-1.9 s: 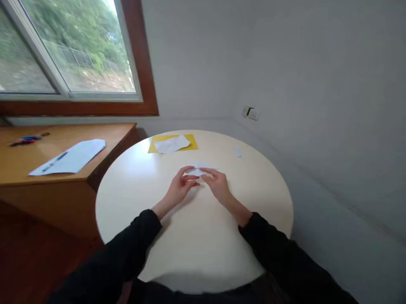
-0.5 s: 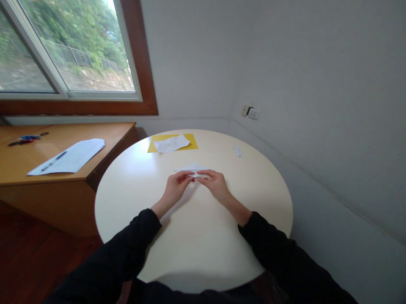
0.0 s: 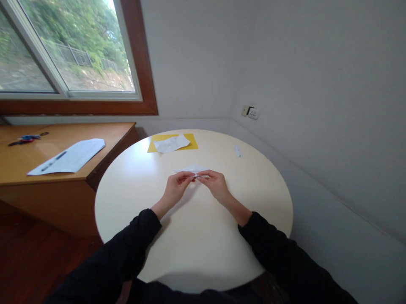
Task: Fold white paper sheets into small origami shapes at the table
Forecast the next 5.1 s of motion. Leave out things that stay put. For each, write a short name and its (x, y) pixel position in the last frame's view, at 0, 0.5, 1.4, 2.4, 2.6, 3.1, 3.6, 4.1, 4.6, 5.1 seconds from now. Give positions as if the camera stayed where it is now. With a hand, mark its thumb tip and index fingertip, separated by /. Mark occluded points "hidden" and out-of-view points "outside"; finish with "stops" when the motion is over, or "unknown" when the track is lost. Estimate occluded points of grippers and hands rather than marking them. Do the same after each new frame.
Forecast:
left hand: (195, 177)/(195, 176) (194, 177)/(194, 175) (194, 175)/(194, 175) (192, 175)/(191, 173) (192, 174)/(190, 173) (190, 173)/(189, 168) (189, 171)/(186, 168) (192, 174)/(188, 166) (188, 172)/(183, 161) (194, 175)/(196, 171)
right hand: (197, 178)/(197, 175) (197, 176)/(197, 175) (198, 174)/(199, 175) (197, 175)/(199, 175) (198, 174)/(199, 174) (199, 175)/(197, 172) (200, 173)/(208, 157) (197, 175)/(206, 160) (198, 175)/(205, 162) (200, 173)/(206, 164)

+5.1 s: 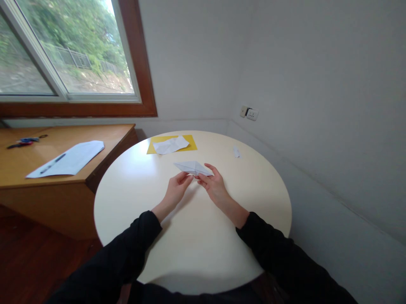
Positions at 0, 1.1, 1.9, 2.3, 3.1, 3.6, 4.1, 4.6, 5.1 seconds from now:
folded white origami paper: (193, 169) (190, 173) (190, 176) (192, 179) (191, 187) (190, 187) (193, 173) (199, 168) (196, 172)
left hand: (194, 176)/(196, 172) (190, 174)/(189, 172) (190, 175)/(190, 173) (192, 177)/(191, 176) (197, 184)/(202, 177) (197, 182)/(197, 173) (185, 169)/(195, 172) (183, 167)/(183, 162) (192, 177)/(191, 164)
right hand: (200, 174)/(205, 165) (192, 181)/(193, 175) (197, 177)/(195, 173) (195, 179)/(195, 176) (199, 181)/(193, 177) (199, 183)/(196, 182) (203, 174)/(202, 172) (207, 171)/(206, 169) (201, 176)/(199, 173)

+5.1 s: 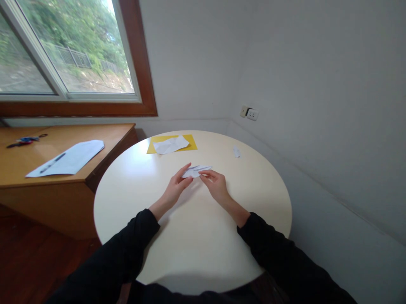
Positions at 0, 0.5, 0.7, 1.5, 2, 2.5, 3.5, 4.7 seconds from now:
left hand: (191, 177)/(190, 163) (192, 176)/(192, 168) (192, 176)/(192, 169) (192, 177)/(192, 171) stops
right hand: (200, 176)/(198, 173) (195, 182)/(195, 176) (194, 182)/(194, 177) (192, 184)/(191, 180) (192, 182)/(192, 180) (196, 177)/(196, 178) (196, 176)/(200, 163) (195, 177)/(197, 169)

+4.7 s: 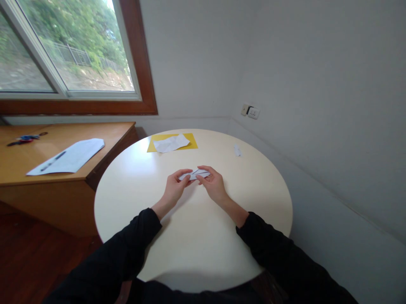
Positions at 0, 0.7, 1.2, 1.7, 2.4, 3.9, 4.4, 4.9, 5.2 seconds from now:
left hand: (192, 175)/(192, 172) (192, 174)/(190, 174) (190, 173)/(188, 171) (189, 172)/(182, 164) (188, 171)/(182, 163) (188, 175)/(183, 167) (188, 175)/(183, 168) (194, 175)/(185, 167) (195, 179)/(186, 165)
right hand: (196, 176)/(198, 168) (197, 174)/(199, 164) (203, 170)/(200, 164) (202, 169)/(204, 164) (206, 168)/(207, 163) (192, 183)/(190, 176) (193, 181)/(187, 176) (196, 178)/(190, 175) (196, 177)/(191, 176)

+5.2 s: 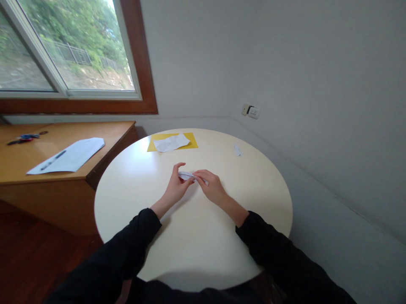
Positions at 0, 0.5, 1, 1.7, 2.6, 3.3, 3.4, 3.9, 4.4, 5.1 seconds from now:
left hand: (195, 179)/(186, 165) (191, 180)/(185, 163) (190, 180)/(186, 162) (189, 180)/(184, 161) (193, 180)/(183, 160) (193, 174)/(182, 161) (190, 171)/(184, 168) (192, 177)/(194, 176) stops
right hand: (196, 177)/(191, 176) (194, 178)/(191, 178) (194, 179)/(191, 179) (195, 180)/(192, 180) (194, 181)/(192, 182) (199, 173)/(198, 173) (200, 172)/(199, 172) (201, 171)/(198, 173) (200, 173)/(198, 175) (197, 174)/(197, 176)

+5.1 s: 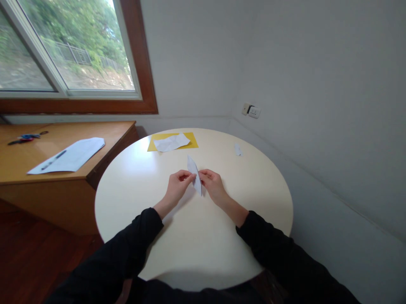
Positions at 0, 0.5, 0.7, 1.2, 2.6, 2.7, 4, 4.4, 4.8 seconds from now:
left hand: (196, 176)/(194, 177) (195, 176)/(194, 178) (195, 174)/(194, 178) (193, 174)/(193, 178) (196, 176)/(196, 177) (195, 176)/(195, 177) (195, 176)/(195, 177) (195, 176)/(194, 179) (193, 175)/(184, 163)

